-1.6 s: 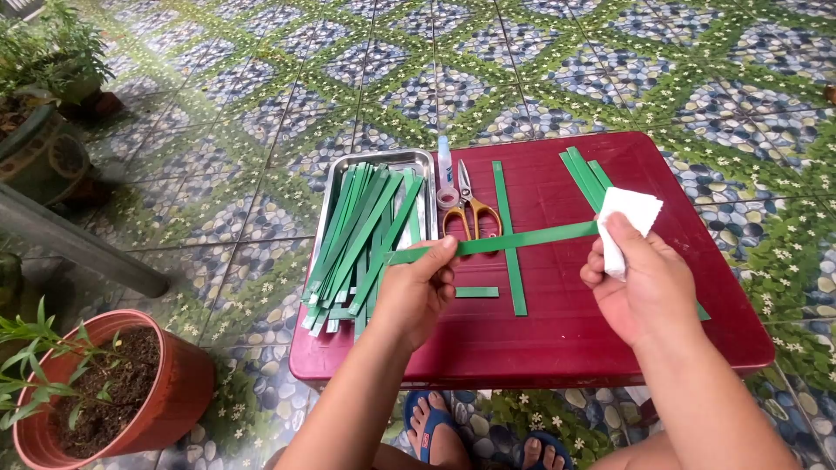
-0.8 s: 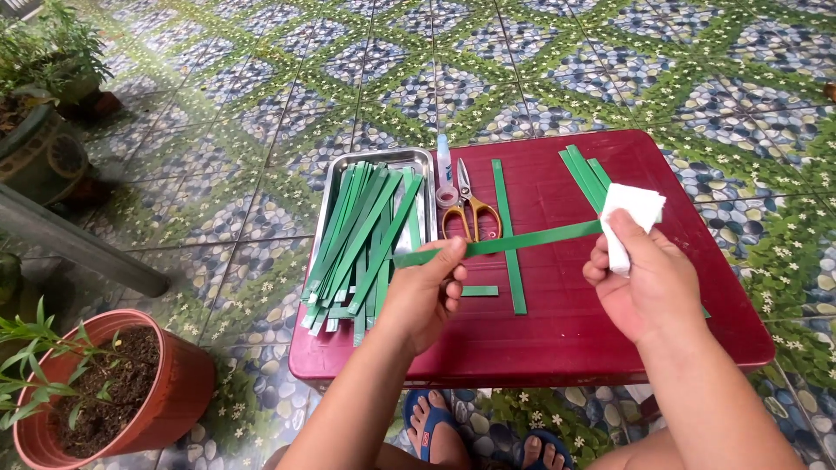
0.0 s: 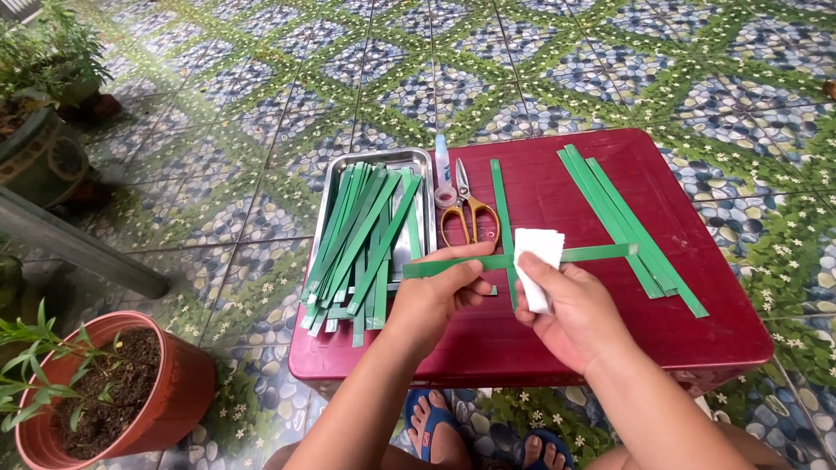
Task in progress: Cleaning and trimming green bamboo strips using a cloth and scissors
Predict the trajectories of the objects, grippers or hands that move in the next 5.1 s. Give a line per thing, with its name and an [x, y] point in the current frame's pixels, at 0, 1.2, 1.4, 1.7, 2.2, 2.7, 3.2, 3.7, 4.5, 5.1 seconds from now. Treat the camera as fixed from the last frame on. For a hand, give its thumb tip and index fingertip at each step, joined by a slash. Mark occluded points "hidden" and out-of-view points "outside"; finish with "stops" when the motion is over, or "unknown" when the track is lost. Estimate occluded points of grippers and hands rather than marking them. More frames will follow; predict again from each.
white folded cloth: [537, 261] [588, 236] [553, 291] [555, 263] stops
green bamboo strip: [517, 260] [455, 215] [459, 222] [509, 241] [542, 255] [550, 254] [547, 245] [548, 253] [542, 286] [527, 294]
left hand: [478, 267]/[487, 247] [399, 229]/[409, 214] [408, 234]/[414, 223] [448, 245]/[450, 234] [478, 267]/[476, 255] [466, 257]/[462, 243] [466, 257]/[461, 248] [476, 267]/[469, 260] [437, 244]/[466, 258] [427, 232]/[468, 265]
right hand: [522, 254]/[527, 269] [580, 239]/[581, 233] [552, 280]/[567, 265] [534, 266]/[530, 256] [528, 257]/[518, 248] [531, 261]/[525, 242] [513, 276]/[503, 259] [514, 273]/[512, 275] [503, 280]/[497, 282] [486, 290]/[491, 301]

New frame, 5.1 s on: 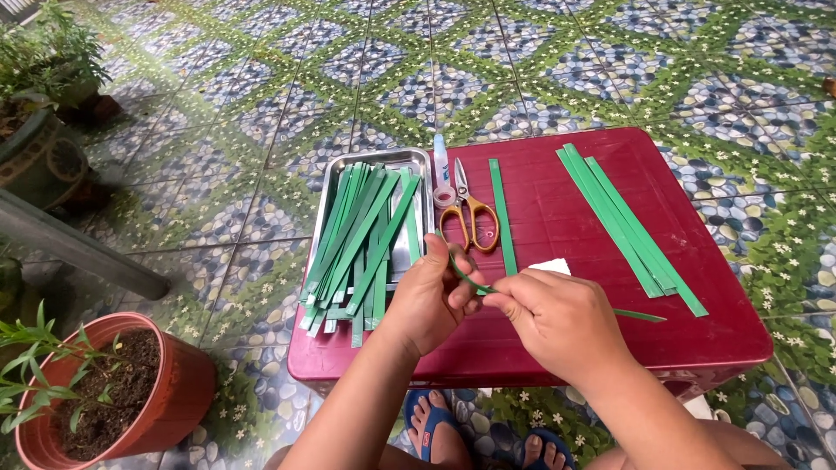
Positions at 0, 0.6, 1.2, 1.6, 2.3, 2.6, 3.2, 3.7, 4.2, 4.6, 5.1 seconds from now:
green bamboo strip: [529, 295] [523, 288] [515, 282] [493, 279] [486, 267] [519, 253] [518, 253] [530, 251] [504, 259] stops
left hand: [428, 233]/[470, 266] [413, 233]/[462, 266] [412, 238]/[481, 258] [379, 233]/[443, 253] [408, 234]/[467, 234] [447, 238]/[456, 233] [451, 241]/[459, 239] [459, 248]/[466, 241] [484, 263]/[484, 253] [470, 251]/[481, 253] [459, 249]/[479, 254]
right hand: [488, 292]/[493, 303] [503, 287]/[504, 292] [499, 284]/[506, 289] [499, 286]/[503, 287] [503, 276]/[502, 274] [535, 263]/[533, 247] [519, 261]/[512, 263] [540, 248]/[533, 238] [528, 260]/[516, 253] [547, 253]/[518, 251] [564, 243]/[529, 274]

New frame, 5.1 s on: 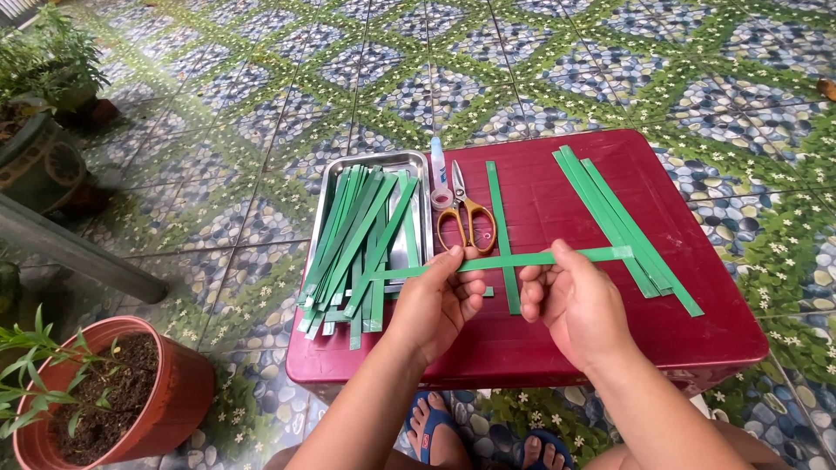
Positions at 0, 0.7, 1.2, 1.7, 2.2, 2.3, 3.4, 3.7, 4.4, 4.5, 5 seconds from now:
green bamboo strip: [502, 262] [464, 274] [442, 266] [438, 284] [430, 278] [423, 290] [397, 246] [395, 271] [392, 285] [386, 265] [383, 285]
left hand: [456, 250]/[475, 254] [481, 263]/[481, 267] [475, 262]/[470, 262] [503, 276]/[492, 269] [498, 274]/[487, 265] [503, 272]/[491, 265] [487, 265]/[481, 260] [498, 273]/[494, 271] [499, 268]/[497, 265] stops
right hand: [559, 243]/[525, 274] [496, 285]/[491, 291] [524, 274]/[531, 229] [515, 266]/[518, 269] [514, 267]/[519, 266] [519, 264]/[523, 267] [506, 271]/[508, 273] [509, 269]/[511, 273] [509, 266]/[514, 272] [510, 262]/[512, 263] [513, 264]/[518, 270]

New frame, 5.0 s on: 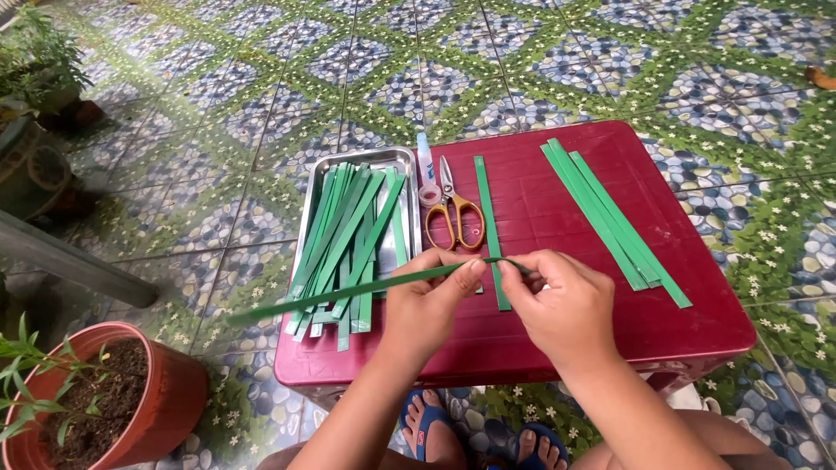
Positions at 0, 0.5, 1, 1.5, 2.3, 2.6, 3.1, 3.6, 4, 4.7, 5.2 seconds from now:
green bamboo strip: [372, 286] [377, 282] [383, 298] [426, 244] [453, 242] [461, 240] [479, 239] [484, 230] [485, 237] [530, 210] [615, 216]
left hand: [484, 262]/[481, 261] [484, 262]/[481, 262] [487, 263]/[484, 262] [439, 245]/[432, 236] [433, 238]/[437, 238] [431, 241]/[434, 234] [425, 239]/[429, 233] [414, 239]/[417, 232] [409, 242]/[415, 226] [430, 245]/[439, 240] [369, 270]/[359, 256]
right hand: [503, 262]/[509, 268] [509, 259]/[509, 264] [515, 251]/[513, 255] [546, 243]/[538, 240] [568, 238]/[561, 226] [578, 235]/[570, 222] [592, 238]/[581, 226] [589, 235]/[591, 210] [586, 240]/[590, 225] [574, 249]/[566, 251] [645, 234]/[640, 236]

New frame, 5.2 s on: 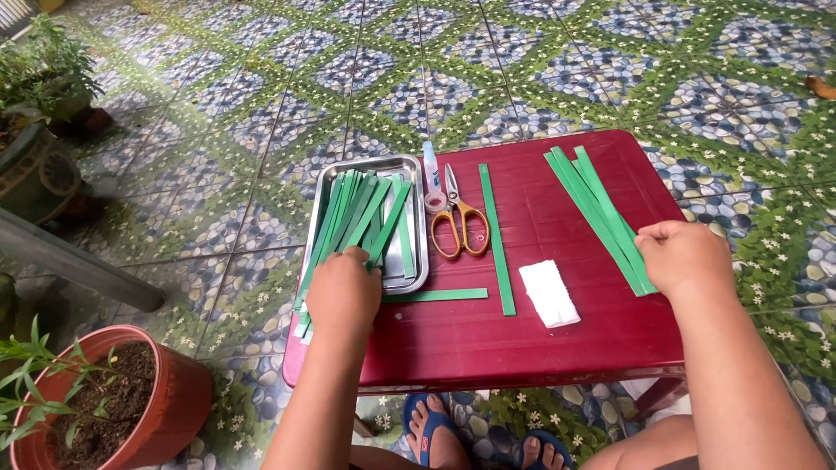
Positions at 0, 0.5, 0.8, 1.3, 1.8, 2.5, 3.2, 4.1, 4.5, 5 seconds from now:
white folded cloth: [549, 294] [549, 294] [542, 286] [534, 276] [533, 273] [504, 286] [513, 279] [587, 239] [500, 291] [564, 249]
green bamboo strip: [379, 244] [376, 243] [424, 200] [467, 212] [549, 261] [555, 260] [555, 260] [515, 254] [556, 252] [534, 250]
left hand: [373, 273]/[364, 258] [356, 261]/[363, 248] [421, 251]/[427, 243] [451, 259]/[467, 260] [468, 298]/[473, 310] [476, 294]/[477, 299] [473, 293]/[472, 294] [443, 285]/[447, 300] [479, 292]/[478, 310] [461, 286]/[465, 303]
right hand: [643, 237]/[639, 240] [591, 242]/[584, 239] [528, 291]/[560, 259] [518, 271]/[520, 269] [521, 258]/[521, 271] [493, 272]/[502, 288] [497, 274]/[507, 285] [573, 216]/[584, 234] [480, 280]/[493, 295] [551, 230]/[560, 249]

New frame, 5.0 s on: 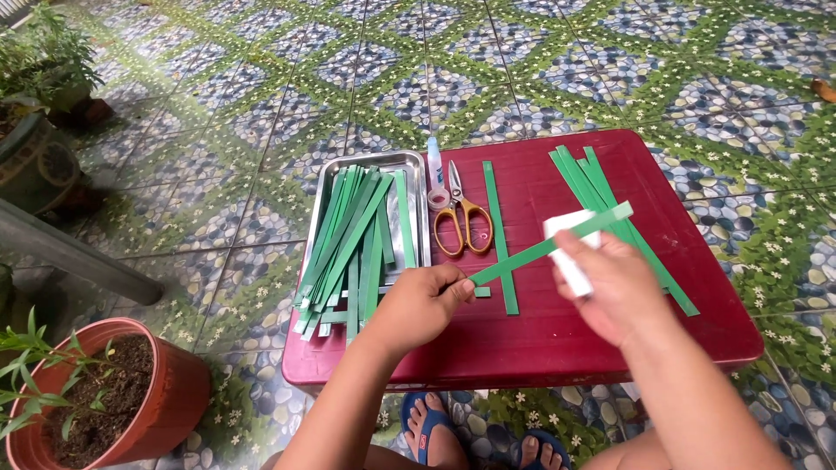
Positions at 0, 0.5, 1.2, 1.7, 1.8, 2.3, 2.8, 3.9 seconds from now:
white folded cloth: [572, 248] [521, 265] [516, 271] [528, 270] [563, 249] [540, 262] [586, 240] [506, 288]
green bamboo strip: [543, 248] [578, 284] [500, 297] [542, 265] [535, 262] [535, 253] [531, 258] [549, 261]
green bamboo strip: [481, 292] [390, 314] [355, 341] stops
left hand: [466, 283]/[470, 301] [480, 261]/[487, 288] [514, 305]/[511, 302] [484, 300]/[487, 318] [468, 293]/[470, 314] [477, 286]/[481, 310] [467, 289]/[471, 315] [484, 290]/[484, 316]
right hand: [559, 229]/[567, 248] [504, 259]/[512, 251] [522, 272]/[505, 256] [514, 268]/[524, 279] [549, 242]/[564, 251] [508, 256]/[520, 276] [567, 223]/[574, 242] [481, 279]/[491, 304]

